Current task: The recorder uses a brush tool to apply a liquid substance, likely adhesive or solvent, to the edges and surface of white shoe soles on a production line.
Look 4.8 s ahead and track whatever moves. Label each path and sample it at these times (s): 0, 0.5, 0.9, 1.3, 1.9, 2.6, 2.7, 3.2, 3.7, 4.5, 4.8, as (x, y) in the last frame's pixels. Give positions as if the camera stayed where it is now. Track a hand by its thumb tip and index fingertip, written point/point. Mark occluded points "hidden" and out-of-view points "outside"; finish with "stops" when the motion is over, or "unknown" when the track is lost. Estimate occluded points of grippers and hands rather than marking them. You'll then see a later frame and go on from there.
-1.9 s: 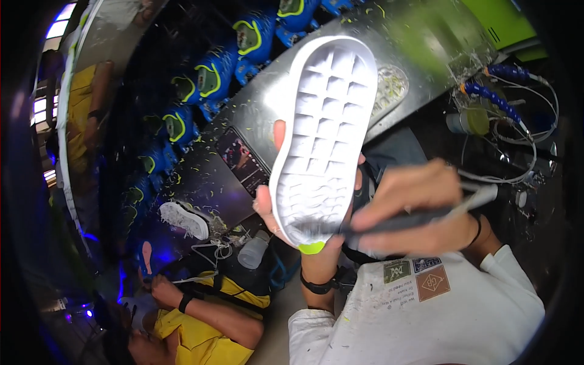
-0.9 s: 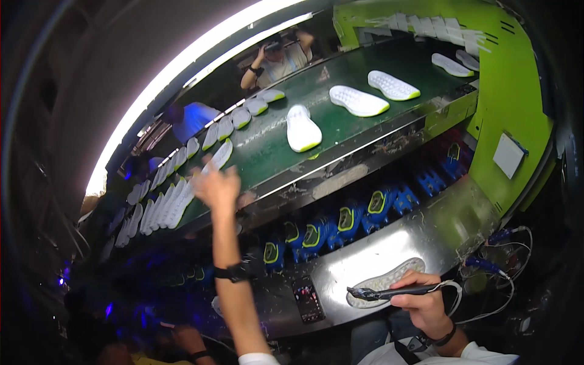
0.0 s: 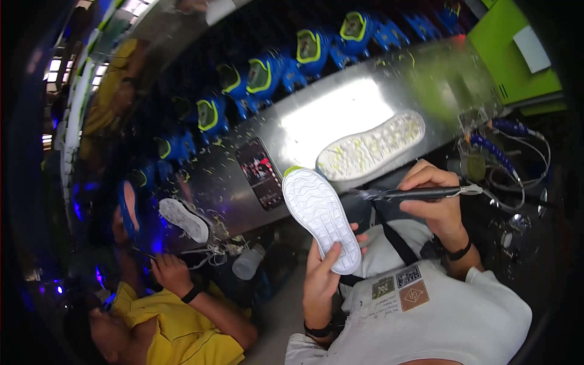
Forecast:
black glue brush with hose: (411, 193) (363, 255) (400, 253) (414, 222) (363, 267) (422, 235) (398, 274) (387, 281) (362, 184) (397, 187) (393, 192)
white sole with lime tip: (322, 219) (309, 213) (392, 198) (318, 218) (330, 213) (369, 203) (372, 208) (340, 190) (284, 185) hidden hidden
white sole with lime tip: (70, 102) (70, 102) (70, 102) (70, 102) (70, 102) (70, 102) (70, 102) (70, 102) (70, 102) (88, 82) (97, 153)
left hand: (333, 239)/(339, 218) (295, 249)/(321, 216) (338, 202)/(364, 193) (283, 234)/(312, 201) (300, 237)/(320, 196) (322, 200)/(358, 160) (325, 206)/(354, 158) (269, 215)/(315, 147) (232, 226)/(257, 148) (84, 87)/(73, 97) (128, 163)/(97, 145)
right hand: (402, 204)/(404, 185) (358, 266)/(355, 250) (387, 279)/(381, 270) (400, 241)/(400, 222) (360, 271)/(355, 260) (418, 266)/(415, 258) (395, 278)/(391, 268) (381, 285)/(374, 268) (336, 221)/(329, 203) (403, 194)/(400, 178) (400, 202)/(400, 181)

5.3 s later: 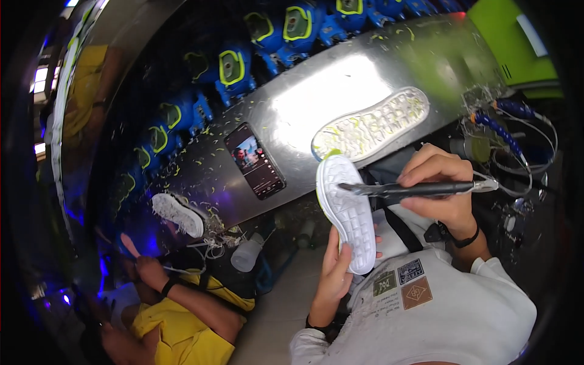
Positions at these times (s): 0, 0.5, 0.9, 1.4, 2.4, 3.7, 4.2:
black glue brush with hose: (409, 190) (397, 225) (440, 151) (433, 250) (389, 154) (390, 292) (458, 152)
white sole with lime tip: (348, 212) (325, 210) (352, 204) (342, 171) (346, 191) (398, 187) (352, 199)
left hand: (347, 241)/(355, 216) (306, 251)/(334, 215) (332, 240)/(364, 205) (325, 219)/(358, 175) (313, 209)/(338, 173) (309, 216)/(367, 143) (297, 210)/(347, 137)
right hand: (402, 200)/(404, 179) (384, 241)/(380, 227) (420, 167)/(423, 147) (415, 254)/(415, 235) (373, 169)/(374, 152) (390, 286)/(382, 279) (465, 160)/(465, 138)

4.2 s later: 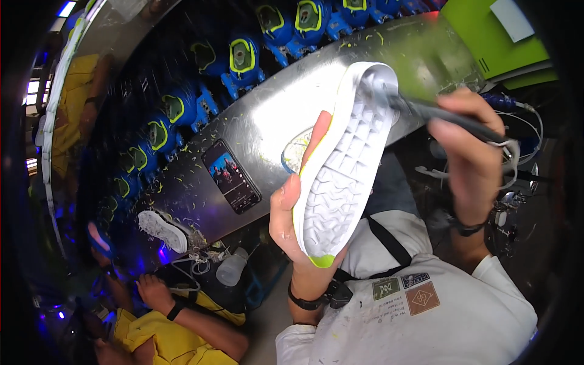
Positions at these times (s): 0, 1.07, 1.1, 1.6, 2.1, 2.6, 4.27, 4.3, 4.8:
black glue brush with hose: (438, 114) (385, 108) (390, 101) (414, 120) (361, 101) (410, 135) (402, 129) (403, 131) (371, 191)
white sole with lime tip: (345, 164) (277, 81) (281, 79) (279, 105) (331, 168) outside hidden hidden hidden
white sole with lime tip: hidden (55, 62) (55, 62) (55, 62) (55, 62) (55, 62) (80, 57) (82, 61) (293, 225)
left hand: (290, 183)/(334, 119) (258, 166)/(274, 152) (257, 168)/(268, 158) (270, 125)/(267, 108) (325, 219)/(308, 181) (102, 24)/outside (57, 91)/(61, 110) (55, 96)/(60, 118) (303, 249)/(317, 224)
right hand: (445, 120)/(442, 101) (372, 110)/(363, 101) (383, 102)/(374, 95) (405, 128)/(400, 118) (317, 181)/(338, 97) (376, 138)/(398, 100) (405, 138)/(403, 120) (406, 141)/(404, 122) (365, 205)/(361, 183)

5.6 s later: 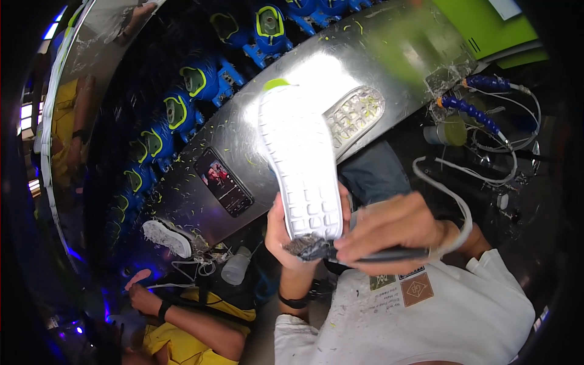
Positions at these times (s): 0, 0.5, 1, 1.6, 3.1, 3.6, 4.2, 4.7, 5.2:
black glue brush with hose: (360, 253) (363, 208) (329, 237) (362, 254) (411, 292) (371, 158) (334, 221) (303, 286) (329, 297)
white sole with lime tip: (301, 164) (254, 235) (285, 212) (315, 178) outside hidden hidden hidden hidden
white sole with lime tip: hidden hidden hidden hidden hidden (36, 106) (275, 227) (258, 218) (300, 216)
left hand: (274, 201)/(318, 172) (240, 231)/(266, 199) (271, 240)/(279, 206) (247, 207)/(285, 139) unknown
right hand: (359, 256)/(348, 243) (366, 221)/(359, 203) (310, 247)/(302, 235) (360, 270)/(349, 265) (391, 298)/(402, 285) (380, 172)/(374, 147) (328, 225)/(317, 209) (304, 285)/(291, 278) (335, 299)/(318, 300)

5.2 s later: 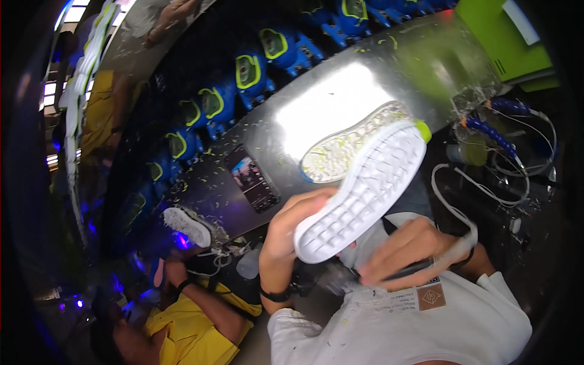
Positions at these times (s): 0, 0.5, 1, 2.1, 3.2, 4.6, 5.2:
black glue brush with hose: (383, 275) (374, 181) (371, 288) (392, 259) (404, 198) (303, 283) (323, 296)
white sole with lime tip: (363, 192) (337, 206) (325, 197) (348, 195) hidden hidden hidden
white sole with lime tip: (78, 41) (78, 41) (78, 41) (78, 41) (78, 41) (269, 229) (307, 224)
left hand: (311, 192)/(347, 186) (308, 223)/(323, 187) (279, 218)/(299, 169) (259, 238)/(331, 148) unknown
right hand: (387, 278)/(374, 276) (363, 195)/(360, 177) (366, 284)/(358, 276) (387, 278)/(380, 282) (415, 213)/(418, 188) (306, 285)/(298, 277) (334, 303)/(317, 298)

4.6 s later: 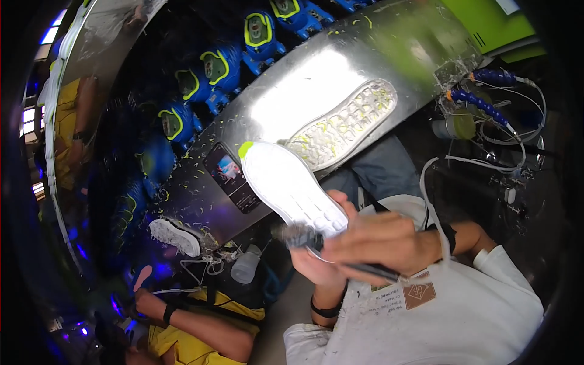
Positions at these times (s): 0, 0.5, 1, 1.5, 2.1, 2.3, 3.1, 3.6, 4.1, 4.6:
black glue brush with hose: (342, 258) (370, 270) (362, 178) (380, 276) (434, 206) (386, 292) (334, 273) (428, 152) (376, 164) (410, 185)
white sole with lime tip: (294, 196) (351, 174) (321, 204) (316, 184) (380, 173) (355, 194) (206, 184) hidden hidden hidden
left hand: (286, 233)/(318, 195) (292, 192)/(326, 181) (293, 231)/(305, 190) (272, 202)/(296, 160) (255, 212)/(306, 130) (242, 221)/(288, 141) (202, 207)/(244, 120) unknown
right hand: (343, 262)/(336, 251) (382, 276)/(364, 272) (347, 200)/(346, 178) (370, 274)/(363, 263) (422, 250)/(422, 243) (385, 296)/(372, 284) (334, 279)/(319, 265) (445, 179)/(431, 133) (391, 174)/(380, 157) (419, 198)/(416, 168)

